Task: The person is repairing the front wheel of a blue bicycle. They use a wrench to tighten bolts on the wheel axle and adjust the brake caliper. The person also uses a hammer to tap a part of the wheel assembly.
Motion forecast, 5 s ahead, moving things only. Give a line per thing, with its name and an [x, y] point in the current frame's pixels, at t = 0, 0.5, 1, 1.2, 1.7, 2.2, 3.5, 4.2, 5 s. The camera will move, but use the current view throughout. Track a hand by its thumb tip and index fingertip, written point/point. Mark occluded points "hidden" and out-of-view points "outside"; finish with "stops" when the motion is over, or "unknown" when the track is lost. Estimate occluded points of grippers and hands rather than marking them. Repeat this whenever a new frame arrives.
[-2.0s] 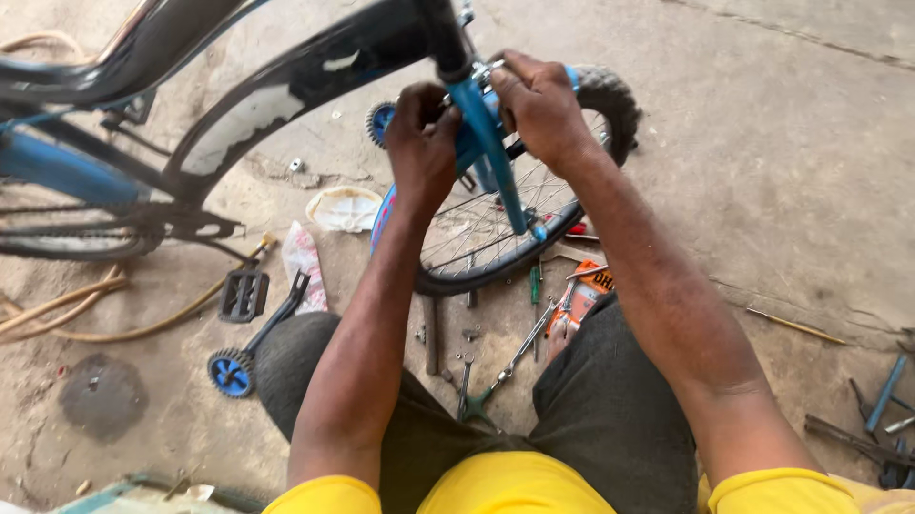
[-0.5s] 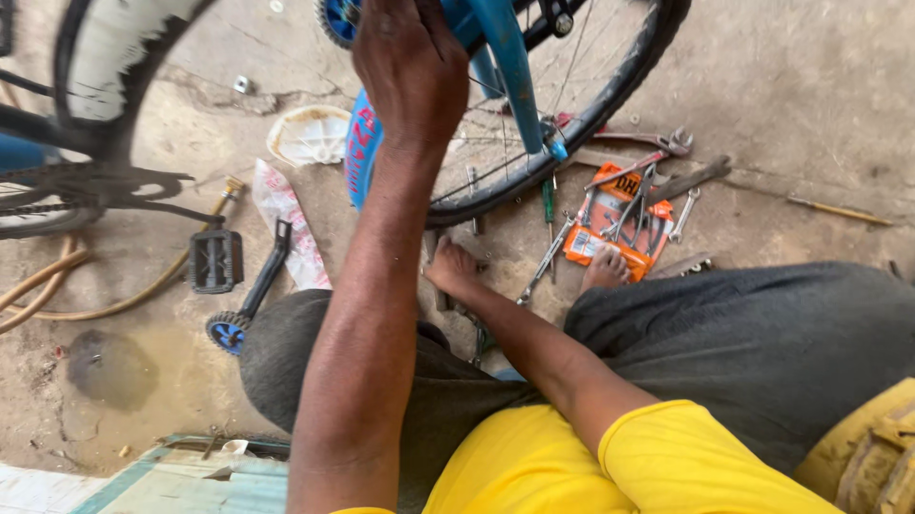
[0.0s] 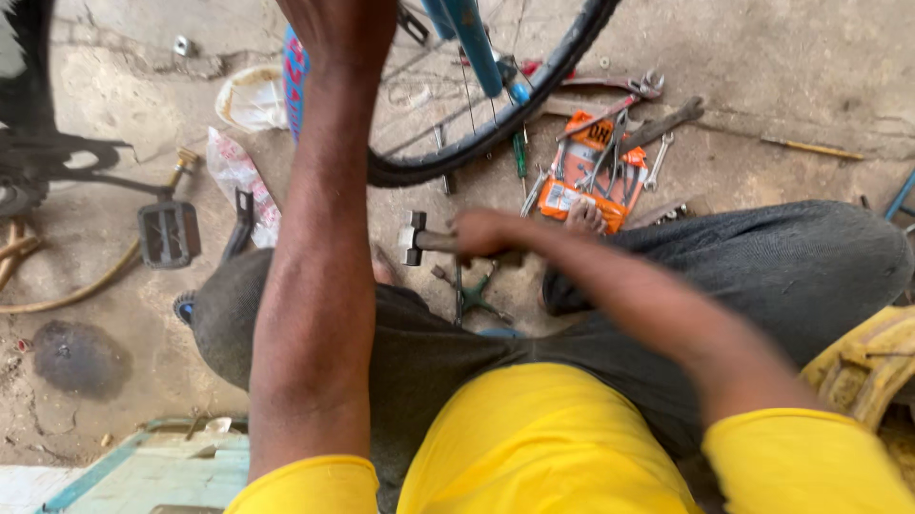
wooden-handled hammer: [446, 243] [699, 48] outside outside outside outside [463, 262] stops
right hand: [452, 261]/[468, 259] [649, 20]/[656, 21] outside outside outside outside outside outside outside

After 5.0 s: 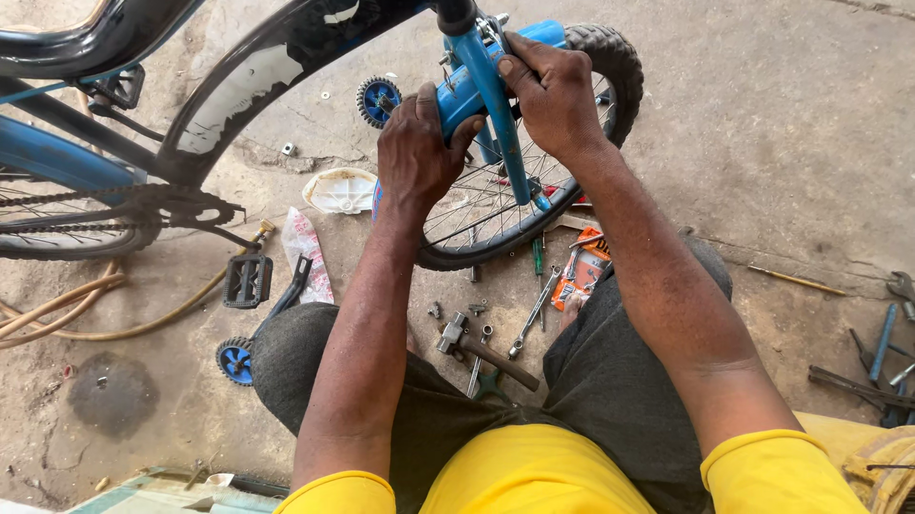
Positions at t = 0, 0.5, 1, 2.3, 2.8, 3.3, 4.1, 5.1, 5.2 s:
blue and black bicycle: [472, 54] [470, 55] [472, 54] [466, 56] [510, 119] [497, 96] [466, 64] [479, 56] [479, 56]
small metal washer: hidden hidden hidden hidden hidden hidden [622, 173] [504, 131] [454, 87]
left hand: [483, 125]/[429, 91] [482, 124]/[423, 82] [474, 130]/[443, 90] [479, 130]/[441, 71] [479, 132]/[450, 93] [476, 142]/[454, 76] [458, 148]/[433, 87] [492, 131]/[498, 117] [453, 102]/[455, 89]
right hand: [503, 63]/[506, 40] [503, 64]/[504, 39] [502, 67]/[506, 38] [500, 74]/[505, 40] [607, 171]/[602, 176] [586, 231]/[588, 232] [622, 173]/[628, 170] [535, 160]/[534, 151] [527, 175]/[527, 171]

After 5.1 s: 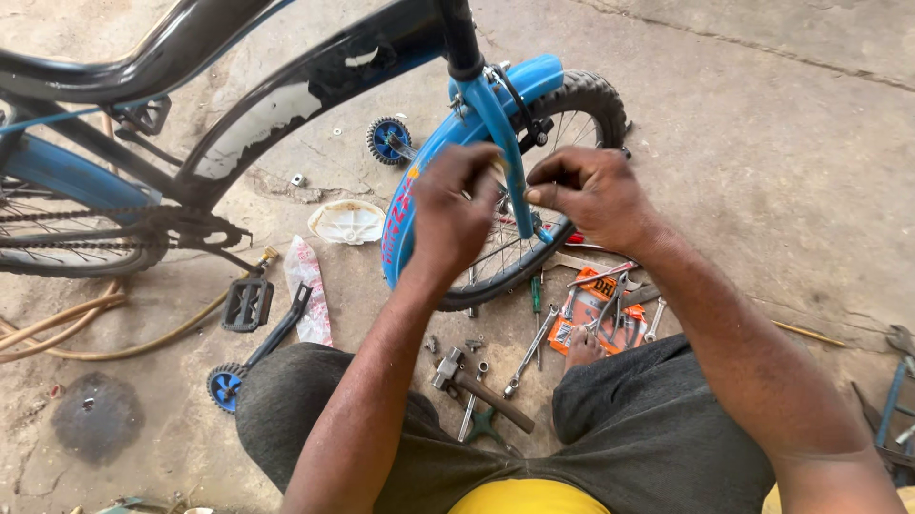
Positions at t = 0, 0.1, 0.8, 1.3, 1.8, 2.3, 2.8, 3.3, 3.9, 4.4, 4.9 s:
small metal nut: hidden hidden hidden [520, 248] [532, 198] [532, 183] [491, 145] [455, 110] [452, 116] [452, 109] [462, 109]
small metal washer: [499, 168] [451, 124] [444, 108] [449, 111] [471, 114] stops
left hand: [487, 168]/[493, 155] [449, 137]/[452, 126] [435, 110]/[432, 111] [445, 119]/[435, 111] [476, 144]/[472, 143] [528, 180]/[524, 176] [431, 112]/[433, 121] [448, 104]/[443, 121] [451, 122]/[443, 114] [448, 118]/[444, 119] [439, 107]/[437, 117]
right hand: [529, 197]/[528, 188] [520, 211]/[521, 207] [533, 232]/[530, 230] [521, 241]/[502, 231] [523, 207]/[525, 194] [519, 177]/[522, 164] [515, 121]/[538, 90] [506, 121]/[523, 90] stops

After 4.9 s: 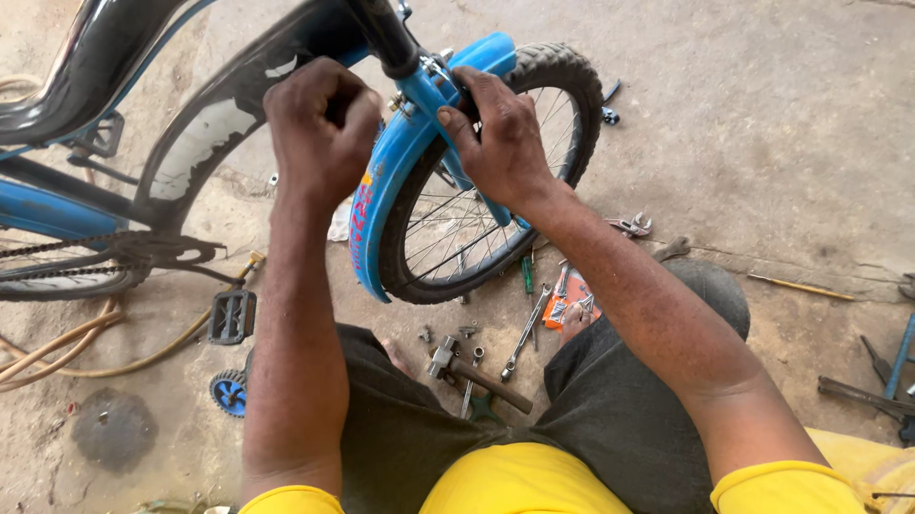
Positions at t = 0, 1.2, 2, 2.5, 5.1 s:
left hand: [370, 104]/[372, 114] [395, 123]/[398, 121] [386, 125]/[385, 118] [446, 178]/[397, 138] unknown
right hand: [446, 114]/[459, 76] [449, 125]/[457, 80] [434, 131]/[445, 81] [461, 104]/[455, 74] unknown

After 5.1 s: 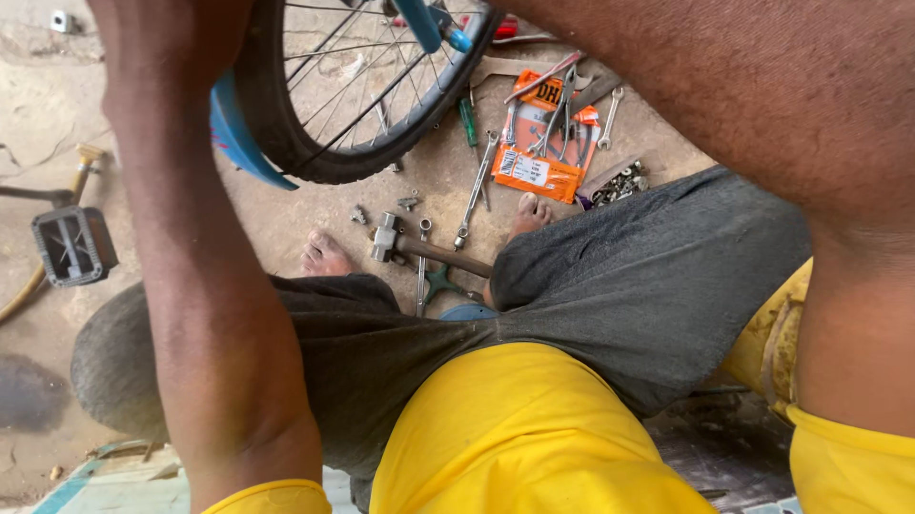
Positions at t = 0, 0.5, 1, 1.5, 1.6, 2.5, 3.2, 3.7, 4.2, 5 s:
blue and black bicycle: hidden [382, 3] outside outside outside outside outside outside outside outside
small steel wrench: [510, 121] [510, 121] [510, 121] [530, 143] [532, 146] outside outside outside outside outside

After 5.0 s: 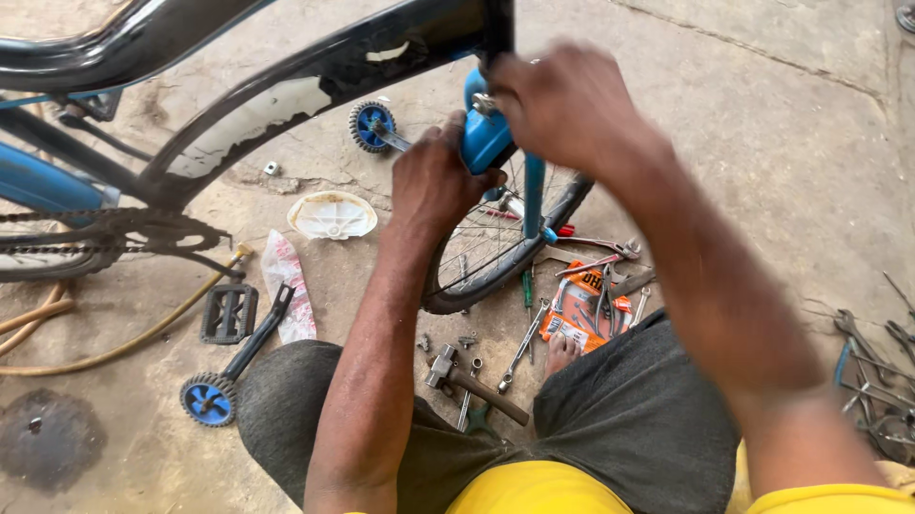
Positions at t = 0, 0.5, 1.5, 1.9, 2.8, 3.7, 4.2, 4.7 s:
blue and black bicycle: [497, 121] [500, 119] [504, 96] [510, 112] [501, 119] [511, 92] [511, 98] [499, 116]
small steel wrench: [492, 103] [494, 101] [485, 128] [495, 96] [492, 100] [487, 120] [490, 118] [495, 103]
right hand: [500, 101]/[494, 91] [520, 91]/[513, 93] [510, 156]/[508, 123] [510, 89]/[507, 77] [511, 93]/[500, 92] [513, 145]/[501, 112] [506, 138]/[497, 105] [505, 105]/[497, 96]

